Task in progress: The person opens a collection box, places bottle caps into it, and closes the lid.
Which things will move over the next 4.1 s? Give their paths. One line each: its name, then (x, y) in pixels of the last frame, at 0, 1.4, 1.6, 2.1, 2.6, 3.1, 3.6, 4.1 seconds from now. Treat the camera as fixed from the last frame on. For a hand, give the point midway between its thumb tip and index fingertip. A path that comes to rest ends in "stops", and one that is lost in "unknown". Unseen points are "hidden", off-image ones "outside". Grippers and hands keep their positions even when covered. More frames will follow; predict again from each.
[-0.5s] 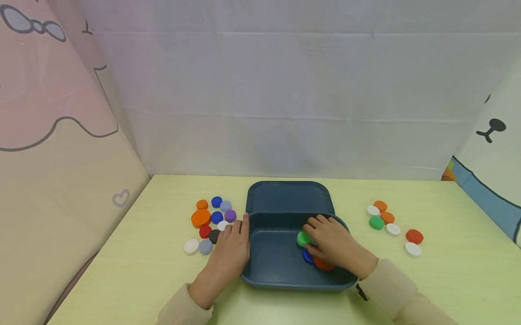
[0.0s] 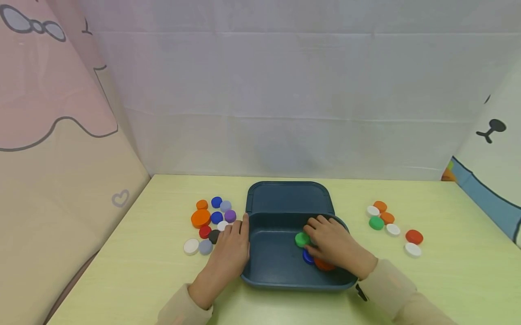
right hand: (304, 241) (346, 219) (355, 218) (372, 220) (377, 226) (377, 227) (377, 228) (370, 221)

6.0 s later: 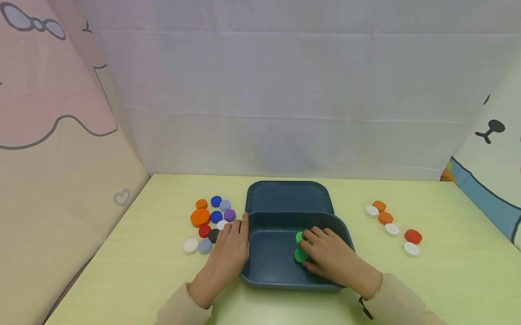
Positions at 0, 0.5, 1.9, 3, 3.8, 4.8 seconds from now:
white bottle cap: (411, 248) (411, 248) hidden (411, 249) (396, 241) (335, 247)
right hand: (302, 256) (305, 251) (388, 233) (414, 253) (396, 247) (336, 250)

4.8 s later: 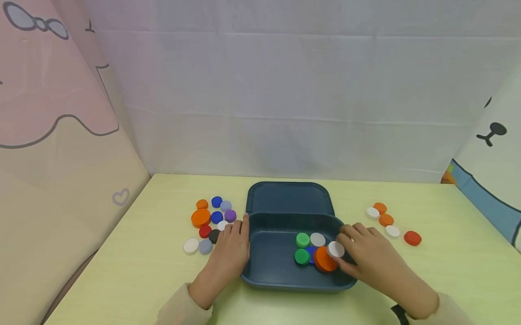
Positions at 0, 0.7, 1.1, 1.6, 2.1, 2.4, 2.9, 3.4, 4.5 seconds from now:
white bottle cap: (335, 249) (312, 267) (310, 269) stops
right hand: (337, 252) (312, 270) (311, 273) (312, 272) (321, 246) (337, 235) (366, 228) (389, 228) (393, 235)

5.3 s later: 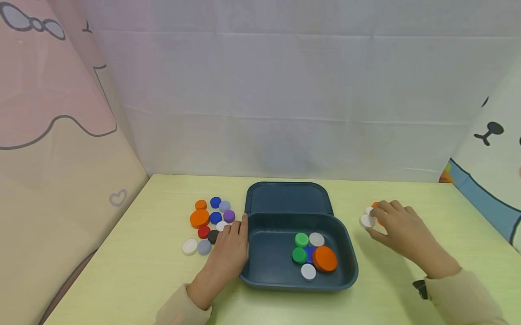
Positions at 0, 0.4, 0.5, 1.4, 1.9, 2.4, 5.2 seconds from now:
white bottle cap: (367, 220) (348, 221) (338, 226) (309, 241) stops
right hand: (370, 226) (350, 225) (339, 227) (309, 243) (308, 243) (311, 242) (414, 240)

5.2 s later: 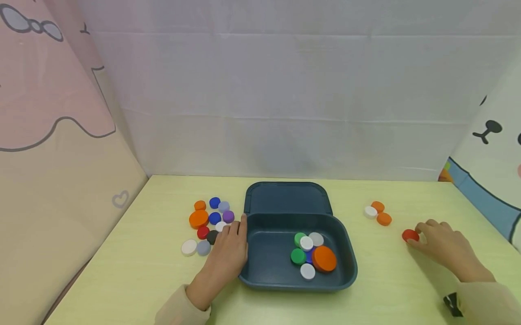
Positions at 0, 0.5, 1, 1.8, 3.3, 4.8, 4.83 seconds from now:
red bottle cap: (410, 237) (407, 233) (384, 225) (335, 230) (317, 236) stops
right hand: (413, 239) (408, 239) (387, 231) (335, 233) (320, 239) (353, 217) (355, 216)

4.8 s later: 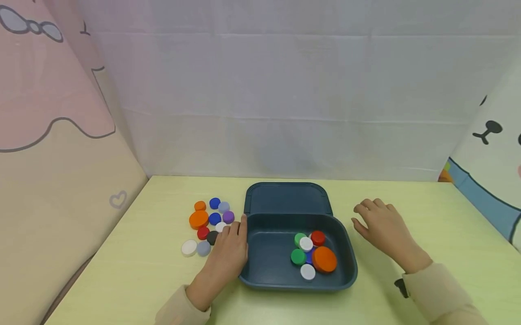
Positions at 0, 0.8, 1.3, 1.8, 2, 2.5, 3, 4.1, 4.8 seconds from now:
small orange bottle cap: hidden (383, 218) (384, 219) (383, 219) (383, 218) (383, 217) (370, 217) (321, 250) (312, 264)
right hand: (355, 217) (383, 219) (386, 221) (387, 225) (387, 224) (385, 223) (374, 222) (322, 254) (313, 266)

